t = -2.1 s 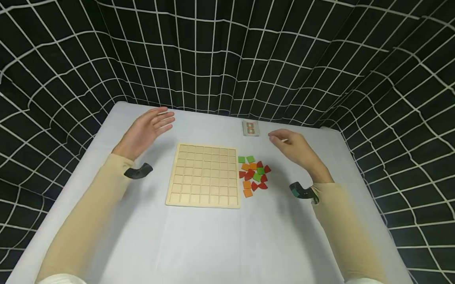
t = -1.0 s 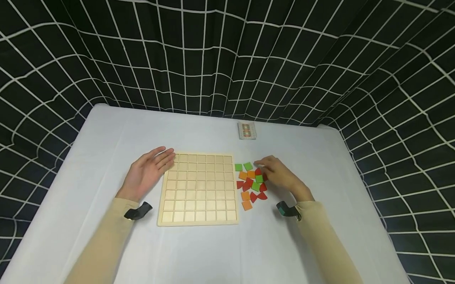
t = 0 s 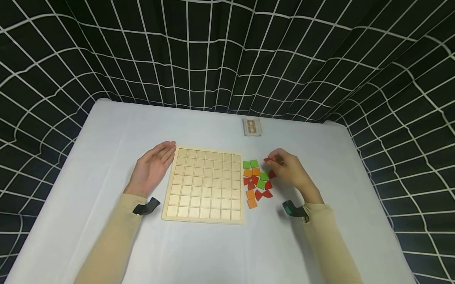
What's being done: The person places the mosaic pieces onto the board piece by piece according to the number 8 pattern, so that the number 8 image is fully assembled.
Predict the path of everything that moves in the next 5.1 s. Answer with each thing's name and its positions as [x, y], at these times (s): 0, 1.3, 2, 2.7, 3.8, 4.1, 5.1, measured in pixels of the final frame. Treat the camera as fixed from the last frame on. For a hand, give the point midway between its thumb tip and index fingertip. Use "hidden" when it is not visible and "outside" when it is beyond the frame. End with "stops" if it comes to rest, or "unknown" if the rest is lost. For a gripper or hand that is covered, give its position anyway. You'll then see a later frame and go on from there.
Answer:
red quarter-circle mosaic piece: [268, 160] [237, 133] [227, 136] [223, 147] [217, 154] stops
right hand: [271, 161] [243, 129] [234, 135] [227, 141] [220, 150] stops

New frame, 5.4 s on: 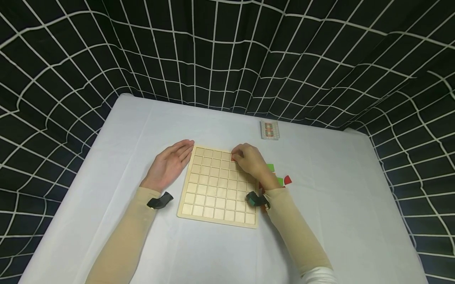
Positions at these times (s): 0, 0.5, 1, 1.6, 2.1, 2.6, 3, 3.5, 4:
orange square mosaic piece: [271, 176] [271, 176] [271, 176] [271, 176] [271, 176] [272, 176] [273, 175] [274, 171] [262, 150]
right hand: [237, 155] [255, 138] [275, 145] [280, 167] [279, 174] [276, 177] [276, 176] [277, 171] [268, 149]

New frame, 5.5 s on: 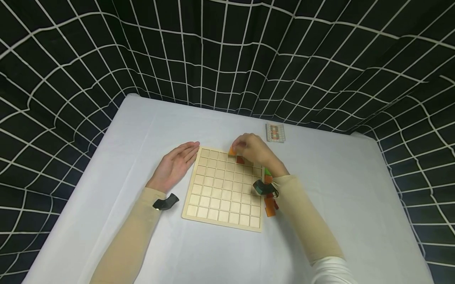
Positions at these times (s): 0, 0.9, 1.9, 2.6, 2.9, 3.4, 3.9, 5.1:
red quarter-circle mosaic piece: [294, 184] [294, 184] [294, 184] [294, 184] [294, 184] [294, 184] [294, 184] [293, 174]
right hand: [238, 149] [236, 155] [236, 151] [257, 145] [269, 149] [286, 160] [298, 172] [299, 175]

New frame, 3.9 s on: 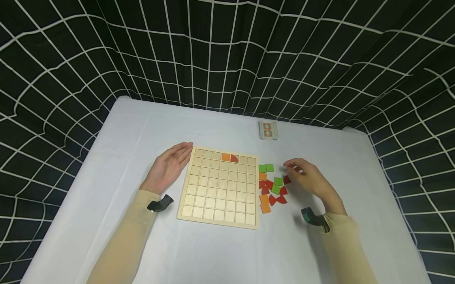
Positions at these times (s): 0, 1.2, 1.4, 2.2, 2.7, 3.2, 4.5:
red quarter-circle mosaic piece: [287, 180] [286, 170] [279, 163] [247, 150] [233, 149] [221, 149] [217, 157]
right hand: [291, 168] [292, 171] [284, 162] [252, 147] [237, 145] [228, 148] [223, 153]

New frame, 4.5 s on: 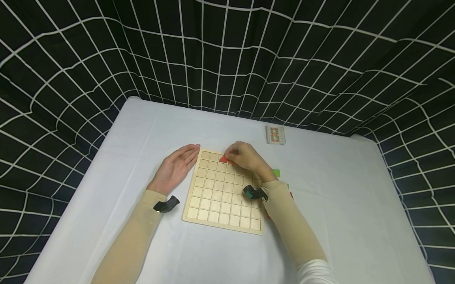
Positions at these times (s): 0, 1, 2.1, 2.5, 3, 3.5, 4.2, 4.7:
right hand: [230, 156] [236, 146] [278, 148] [290, 151] [290, 159] [287, 166] [280, 174] [282, 175]

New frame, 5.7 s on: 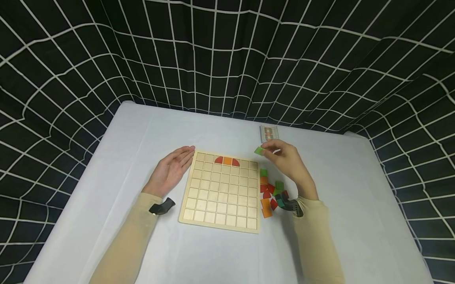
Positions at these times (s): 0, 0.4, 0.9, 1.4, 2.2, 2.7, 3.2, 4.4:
green square mosaic piece: [259, 151] [253, 151] [244, 156] [239, 164] [235, 170] stops
right hand: [267, 150] [261, 150] [252, 155] [245, 162] [241, 168] [240, 168] [241, 169] [271, 162]

